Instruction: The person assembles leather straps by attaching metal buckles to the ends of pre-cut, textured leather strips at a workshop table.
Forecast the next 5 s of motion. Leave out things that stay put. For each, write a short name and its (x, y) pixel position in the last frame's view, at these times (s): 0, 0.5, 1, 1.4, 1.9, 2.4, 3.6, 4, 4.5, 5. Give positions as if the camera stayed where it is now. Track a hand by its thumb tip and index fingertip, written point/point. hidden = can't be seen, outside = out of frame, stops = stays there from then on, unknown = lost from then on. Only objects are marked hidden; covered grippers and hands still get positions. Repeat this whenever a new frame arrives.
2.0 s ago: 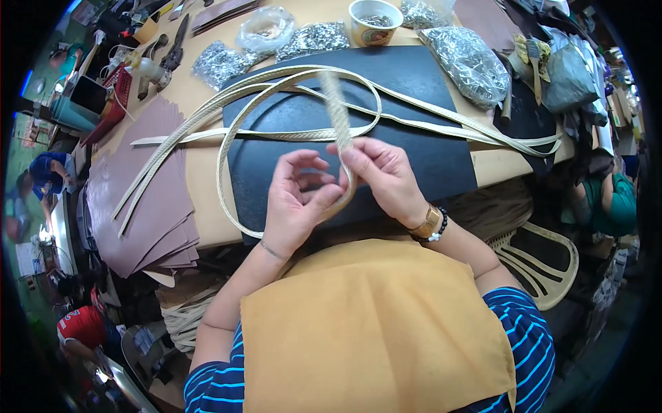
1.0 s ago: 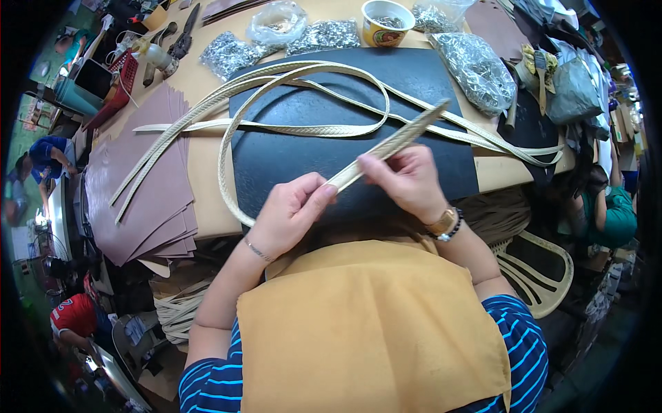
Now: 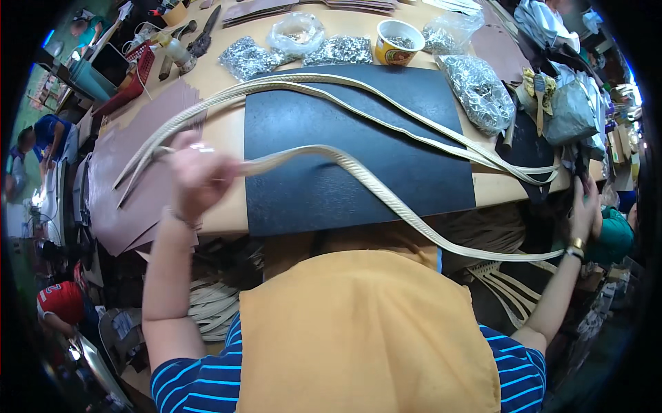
cream textured leather strap: (398, 206) (360, 191) (333, 147) (326, 154) (329, 154) (326, 150) (345, 175) (359, 171) (376, 147) (382, 160)
left hand: (242, 164)/(225, 175) (300, 172)/(287, 174) (306, 130)/(302, 108) (311, 135)/(313, 119) (301, 132)/(307, 115) (302, 131)/(311, 112) (260, 98)/(265, 90) (277, 49)/(278, 46) (389, 41)/(388, 37) (371, 24)/(367, 21)
right hand: (575, 186)/(581, 175) (413, 210)/(413, 219) (353, 168)/(340, 178) (348, 171)/(336, 184) (343, 168)/(340, 171) (341, 170)/(341, 170) (286, 115)/(282, 124) (313, 102)/(300, 112) (360, 75)/(343, 81) (363, 63)/(344, 67)

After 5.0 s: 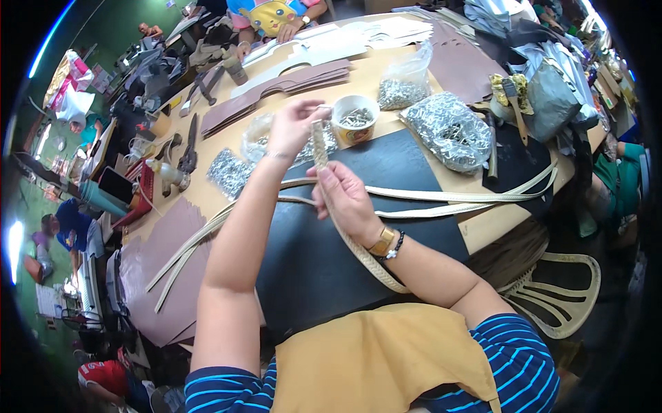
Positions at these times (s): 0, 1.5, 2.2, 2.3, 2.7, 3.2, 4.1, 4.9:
cream textured leather strap: (362, 256) (366, 269) (363, 271) (365, 273) (365, 281) (352, 280) (345, 286) (339, 284)
silver metal buckle: (323, 108) (287, 221) (265, 214) (270, 216) (277, 202) (311, 219) (293, 217) (306, 216)
left hand: (327, 111)/(324, 107) (288, 228)/(286, 219) (264, 223)/(254, 216) (269, 225)/(259, 218) (277, 214)/(275, 202) (303, 222)/(311, 216) (297, 215)/(285, 200) (302, 214)/(301, 199)
right hand: (323, 170)/(308, 177) (294, 221)/(295, 220) (297, 235)/(301, 244) (295, 234)/(298, 244) (291, 227)/(292, 232) (299, 209)/(301, 211) (302, 215)/(294, 206) (309, 211)/(305, 206)

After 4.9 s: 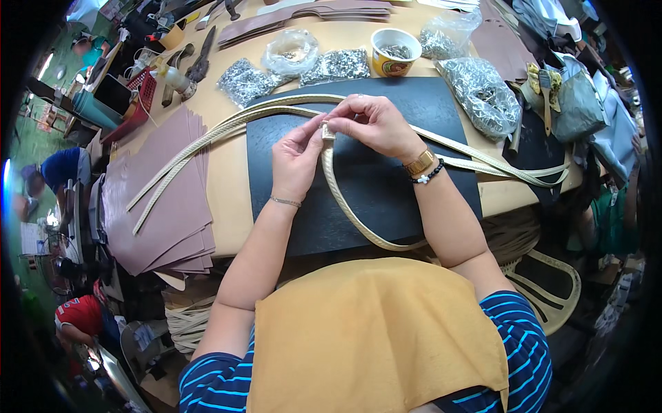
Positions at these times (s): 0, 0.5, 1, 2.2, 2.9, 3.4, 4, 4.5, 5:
cream textured leather strap: (350, 215) (368, 201) (362, 199) (360, 204) (357, 201) (359, 203) (355, 191) (363, 196) (370, 200)
silver metal buckle: (328, 132) (325, 116) (312, 117) (319, 117) (323, 121) (331, 120) (311, 117) (315, 113) (322, 118)
small metal rivet post: hidden hidden hidden hidden hidden hidden (264, 62) (335, 121) (327, 123)
left hand: (323, 130)/(324, 114) (308, 122)/(322, 115) (312, 126)/(309, 121) (324, 127)/(326, 118) (327, 125)/(328, 120) (331, 127)/(332, 121) (318, 122)/(317, 116) (314, 119)/(316, 111) (318, 125)/(320, 117)
right hand: (334, 125)/(329, 120) (334, 118)/(334, 107) (326, 121)/(323, 115) (323, 118)/(324, 107) (257, 81)/(256, 79) (253, 83)/(256, 77) (269, 63)/(271, 59) (342, 122)/(337, 116) (335, 122)/(333, 116)

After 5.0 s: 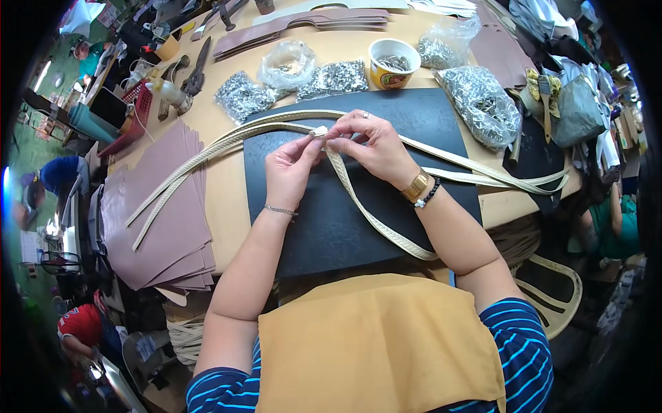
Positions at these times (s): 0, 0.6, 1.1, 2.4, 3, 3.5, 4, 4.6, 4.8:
cream textured leather strap: (370, 219) (382, 218) (377, 214) (385, 211) (373, 217) (372, 220) (378, 218) (371, 217) (367, 220)
silver metal buckle: (321, 135) (322, 134) (329, 137) (334, 135) (328, 138) (327, 142) (326, 140) (323, 137) (320, 143)
left hand: (317, 142)/(319, 133) (317, 142)/(320, 134) (323, 149)/(324, 140) (323, 145)/(329, 139) (321, 148)/(326, 141) (323, 155)/(324, 145) (324, 153)/(323, 147) (326, 152)/(323, 140) (320, 156)/(315, 140)
right hand: (334, 141)/(331, 134) (334, 140)/(332, 135) (336, 143)/(344, 128) (346, 132)/(351, 124) (336, 144)/(349, 133) (334, 146)/(345, 134) (333, 146)/(330, 126) (332, 145)/(340, 130) (334, 151)/(339, 133)

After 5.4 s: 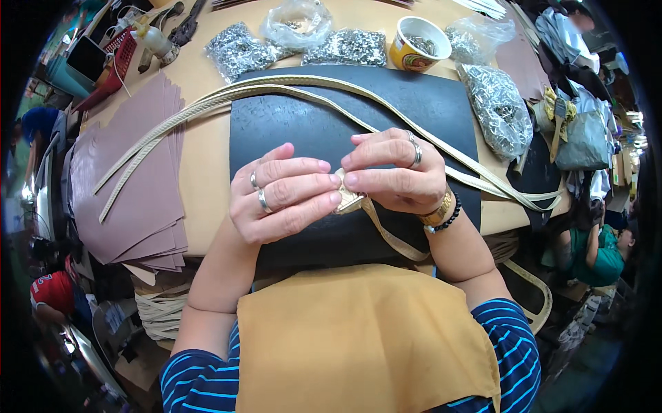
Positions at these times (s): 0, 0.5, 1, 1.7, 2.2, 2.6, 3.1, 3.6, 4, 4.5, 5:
cream textured leather strap: (385, 233) (381, 231) (378, 224) (364, 226) (372, 242) (382, 250) (396, 258) (399, 259) (398, 259) (397, 260) (392, 249)
silver metal buckle: (350, 202) (351, 204) (343, 184) (336, 146) (350, 178) (368, 202) (379, 218) (381, 222) (382, 221) (383, 224) (374, 200)
small metal rivet cap: hidden hidden hidden hidden hidden (366, 98) (372, 199) (379, 206) (380, 207) hidden hidden
left hand: (323, 191)/(337, 196) (334, 184)/(340, 190) (335, 171)/(337, 166) (324, 146)/(332, 141) (335, 164)/(341, 175) (346, 183)/(354, 206) (360, 202)/(362, 216) (367, 207)/(370, 220) (367, 210)/(372, 219) (364, 212)/(372, 218) (355, 189)/(360, 192)
right hand: (354, 184)/(349, 176) (348, 184)/(348, 174) (349, 172)/(352, 155) (358, 44)/(357, 44) (353, 47)/(353, 43) (373, 109)/(370, 96) (399, 209)/(387, 203) (399, 215)/(390, 207) (395, 213)/(390, 205) (395, 216)/(391, 208) (378, 207)/(378, 189)

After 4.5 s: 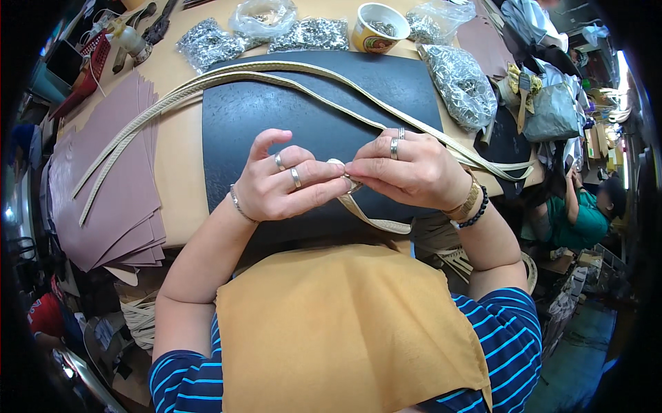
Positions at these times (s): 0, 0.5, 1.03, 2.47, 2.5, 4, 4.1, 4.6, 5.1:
cream textured leather strap: (369, 221) (363, 209) (357, 192) (360, 197) (360, 197) (360, 188) (362, 185) (359, 187) (360, 192)
silver metal buckle: (352, 187) (340, 163) (326, 123) (319, 118) (319, 118) (309, 110) (310, 111) (308, 113) (305, 116)
left hand: (333, 178)/(341, 182) (322, 157)/(327, 157) (314, 128)/(315, 119) (322, 136)/(325, 109) (322, 136)/(325, 110) (306, 118)/(305, 103) (308, 122)/(309, 104) (303, 120)/(305, 105) (303, 119)/(305, 107)
right hand: (362, 178)/(357, 168) (345, 170)/(342, 149) (334, 134)/(332, 115) (326, 128)/(318, 116) (326, 128)/(319, 115) (317, 126)/(321, 113) (320, 125)/(320, 115) (318, 126)/(317, 118) (317, 130)/(317, 120)

